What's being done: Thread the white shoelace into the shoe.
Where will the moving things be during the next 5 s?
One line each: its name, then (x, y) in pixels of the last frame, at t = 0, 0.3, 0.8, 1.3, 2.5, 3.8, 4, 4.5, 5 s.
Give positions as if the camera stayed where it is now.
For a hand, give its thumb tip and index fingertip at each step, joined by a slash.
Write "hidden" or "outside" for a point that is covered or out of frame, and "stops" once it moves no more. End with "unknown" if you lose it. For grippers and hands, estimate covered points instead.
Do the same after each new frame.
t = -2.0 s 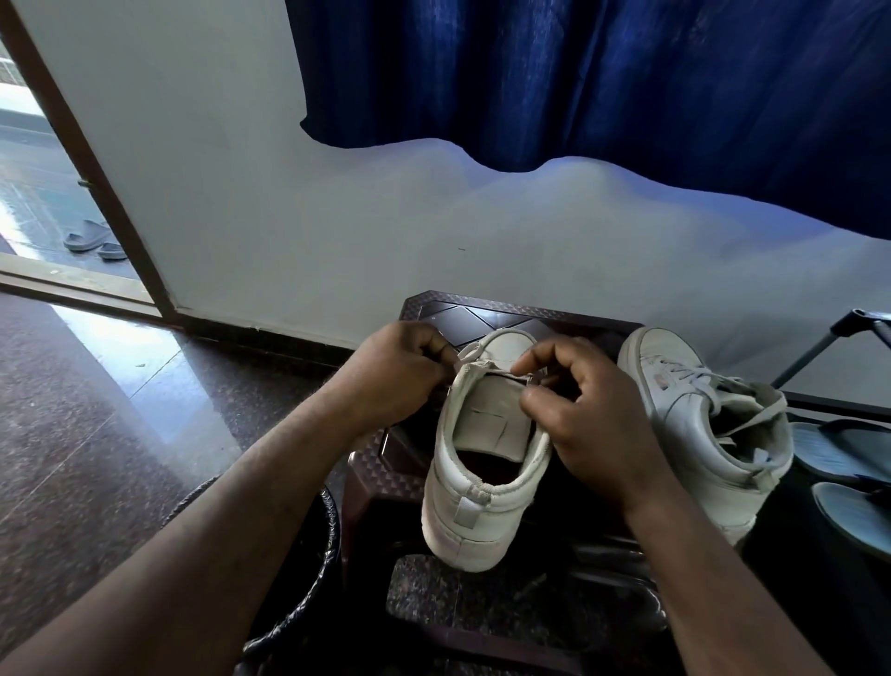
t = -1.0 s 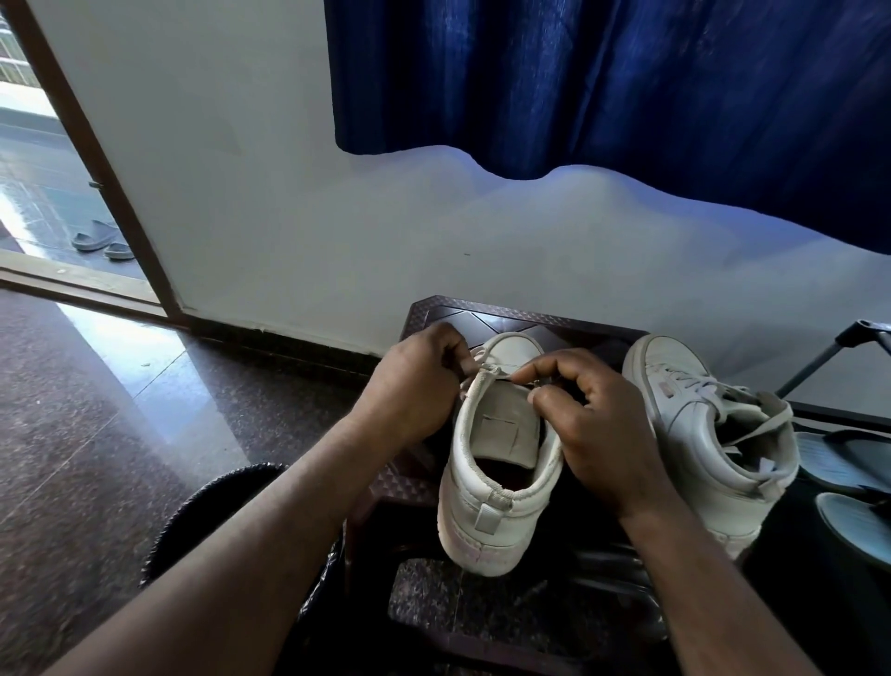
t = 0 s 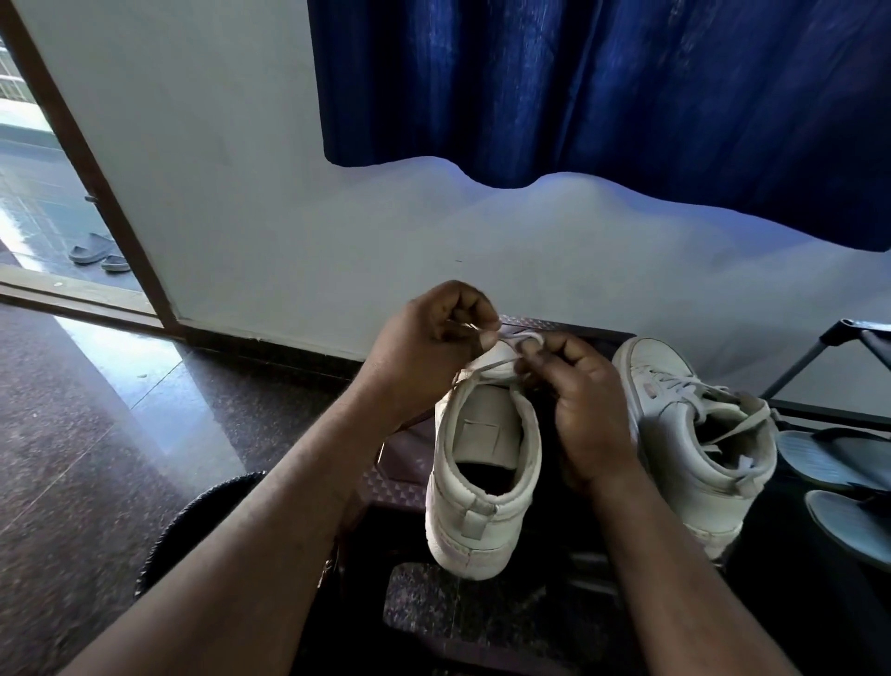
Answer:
white shoelace: (498, 353) (530, 348) (533, 351) (512, 350) (492, 355) (500, 362) stops
left hand: (495, 341)/(492, 322) (491, 363)/(496, 364) (522, 349)/(514, 368) (490, 346)/(485, 358) (443, 331)/(455, 339) (490, 342)/(486, 348) (499, 348)/(498, 360) (496, 345)/(489, 351) (483, 352)/(487, 357)
right hand: (522, 346)/(515, 355) (605, 328)/(604, 324) (588, 336)/(612, 322) (556, 328)/(552, 360) (539, 342)/(522, 366) (538, 350)/(526, 373) (530, 352)/(520, 372) (522, 356)/(524, 372) (525, 390)/(532, 390)

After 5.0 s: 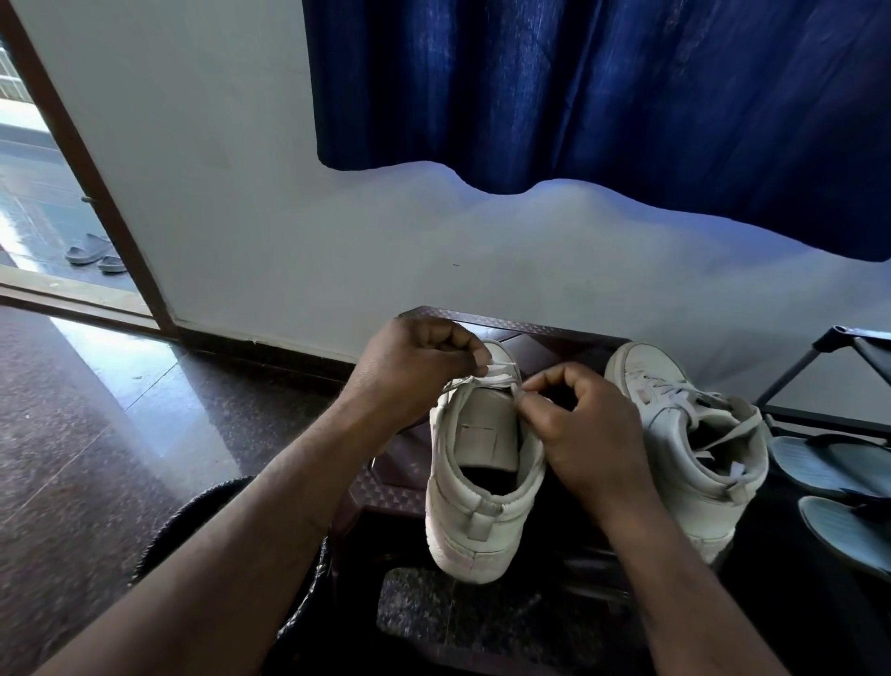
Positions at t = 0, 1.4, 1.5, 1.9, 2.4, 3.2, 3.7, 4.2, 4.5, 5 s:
white shoelace: (497, 374) (513, 381) (516, 382) (517, 384) (532, 379) (541, 373) (540, 374) (533, 377) (507, 378) (499, 378)
left hand: (478, 356)/(481, 362) (498, 379)/(498, 384) (496, 379)/(497, 383) (521, 389)/(512, 386) (502, 382)/(498, 396) (496, 380)/(501, 387) (483, 371)/(494, 367) (479, 364)/(483, 360) (487, 368)/(472, 378) (477, 369)/(457, 390)
right hand: (519, 394)/(527, 394) (531, 387)/(521, 387) (531, 385)/(520, 388) (520, 400)/(517, 390) (520, 365)/(519, 393) (582, 336)/(570, 373) (594, 325)/(590, 352) (589, 324)/(580, 340) (514, 372)/(520, 393) (517, 365)/(517, 379)

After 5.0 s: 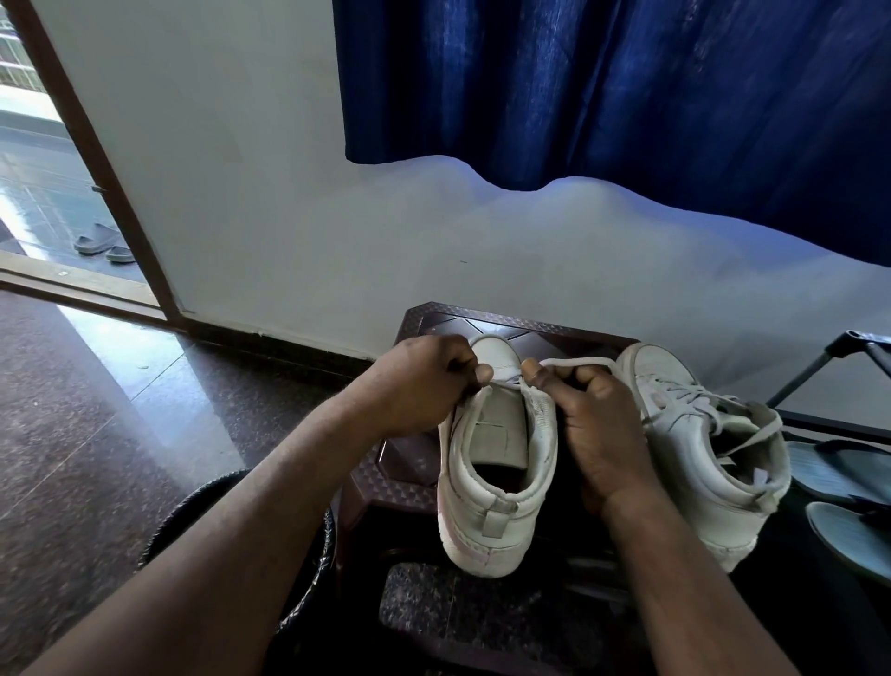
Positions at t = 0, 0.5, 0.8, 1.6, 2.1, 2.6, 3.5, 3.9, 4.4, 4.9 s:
left hand: (487, 366)/(467, 386) (488, 339)/(484, 331) (456, 296)/(461, 284) (444, 286)/(449, 269) (457, 299)/(456, 271) (433, 313)/(435, 293) (460, 309)/(459, 291) (484, 333)/(479, 312) (477, 348)/(480, 323) (486, 363)/(492, 336)
right hand: (528, 362)/(527, 376) (565, 345)/(568, 365) (526, 368)/(526, 386) (535, 371)/(541, 380) (540, 370)/(545, 371) (549, 372)/(553, 375) (543, 369)/(542, 376) (552, 354)/(549, 378) (529, 366)/(530, 386) (538, 367)/(538, 371)

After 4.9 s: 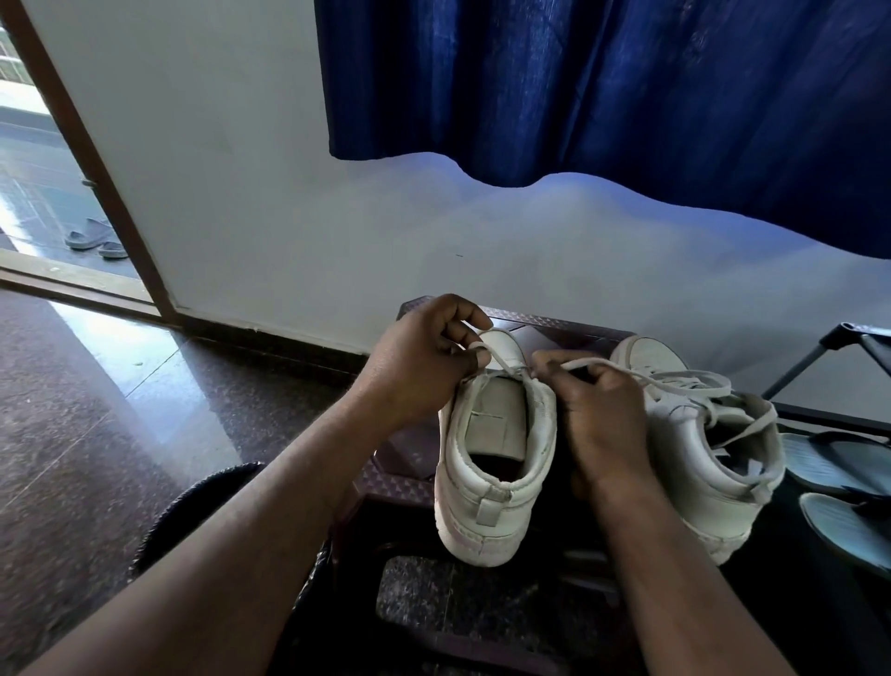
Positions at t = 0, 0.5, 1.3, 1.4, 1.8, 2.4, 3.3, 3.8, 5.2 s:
white shoelace: (507, 369) (510, 372) (510, 373) (509, 372) (510, 373) (510, 374) (509, 374) (517, 375) (579, 343)
left hand: (481, 357)/(487, 329) (485, 363)/(467, 361) (462, 367)/(459, 374) (464, 363)/(456, 377) (480, 360)/(449, 389) (485, 361)/(460, 383) (451, 362)/(443, 375) (460, 364)/(442, 385) (568, 346)/(566, 354)
right hand: (534, 360)/(533, 364) (555, 352)/(557, 358) (534, 350)/(543, 393) (526, 355)/(537, 395) (529, 356)/(546, 400) (538, 357)/(556, 406) (546, 363)/(556, 400) (553, 354)/(557, 387) (601, 315)/(603, 346)

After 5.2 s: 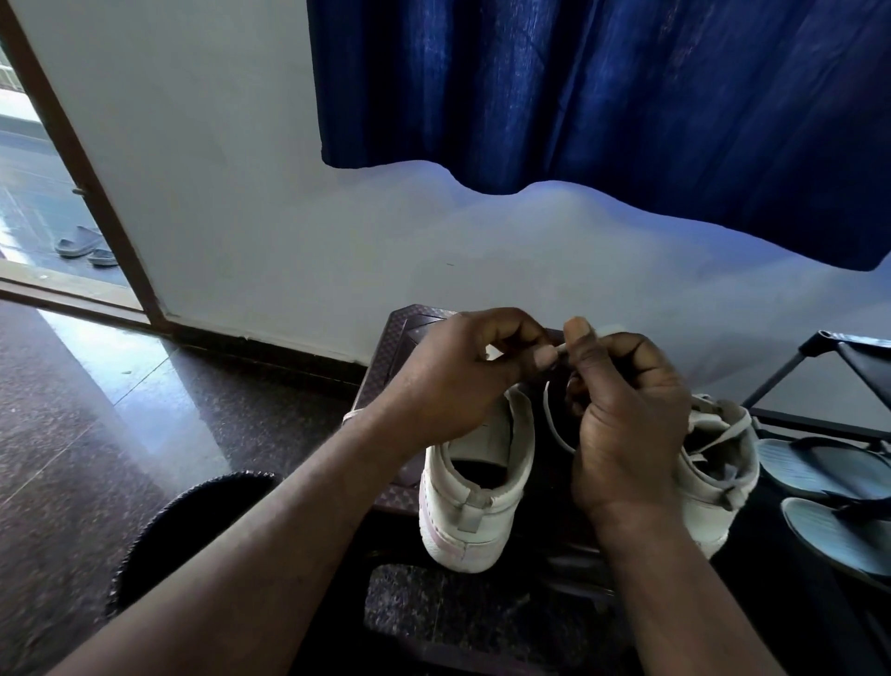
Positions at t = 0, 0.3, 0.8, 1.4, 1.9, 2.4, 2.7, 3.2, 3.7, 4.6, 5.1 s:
white shoelace: (557, 351) (546, 342) (539, 339) (545, 351) (543, 343) (546, 351) (541, 367) (473, 374) (467, 373) (469, 379) (458, 373)
left hand: (547, 355)/(545, 362) (501, 340)/(492, 353) (480, 344)/(476, 351) (515, 361)/(508, 368) (503, 348)/(500, 359) (514, 346)/(502, 360) (494, 361)/(456, 373) (448, 378)/(440, 387) (456, 374)/(437, 387) (469, 365)/(450, 390) (433, 364)/(423, 391)
right hand: (577, 324)/(580, 354) (620, 318)/(626, 346) (616, 320)/(624, 344) (589, 329)/(600, 346) (596, 327)/(606, 348) (621, 320)/(624, 340) (630, 315)/(645, 330) (484, 356)/(494, 351) (474, 348)/(493, 361) (473, 381)/(473, 377) (472, 381)/(474, 376)

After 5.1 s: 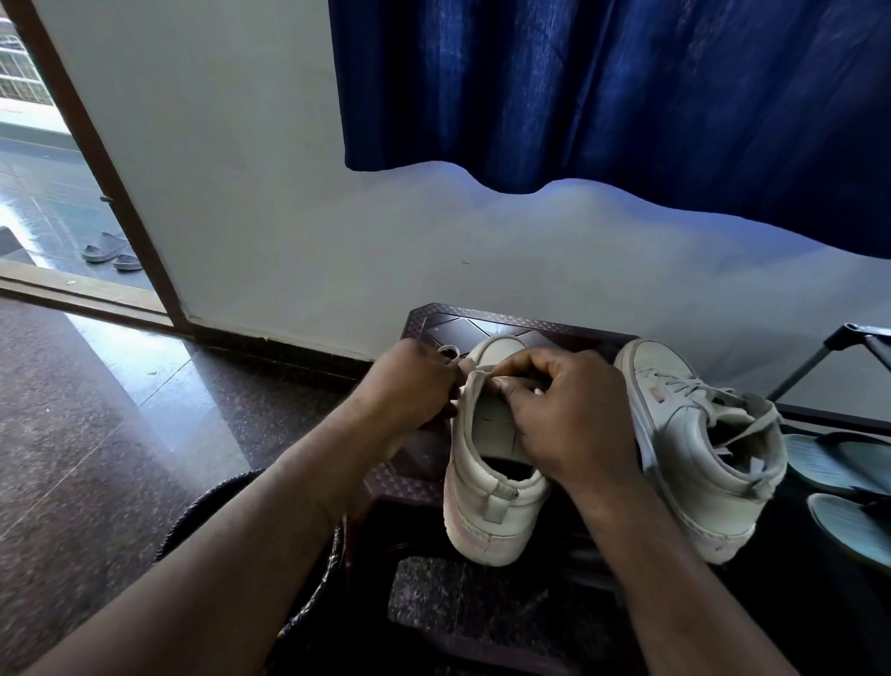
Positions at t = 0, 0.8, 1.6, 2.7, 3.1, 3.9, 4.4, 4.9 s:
white shoelace: (480, 369) (513, 362) (509, 366) (513, 372) (518, 373) (514, 374) stops
left hand: (455, 361)/(447, 387) (449, 361)/(448, 364) (443, 374)/(440, 378) (447, 386)/(469, 391) (433, 395)/(421, 404) (425, 417)/(416, 415) (448, 394)/(446, 405) (464, 390)/(458, 402)
right hand: (495, 377)/(497, 372) (600, 321)/(610, 310) (583, 333)/(590, 333) (601, 332)/(609, 328) (619, 330)/(618, 321) (588, 345)/(589, 338) (575, 346)/(579, 345) (547, 358)/(551, 352)

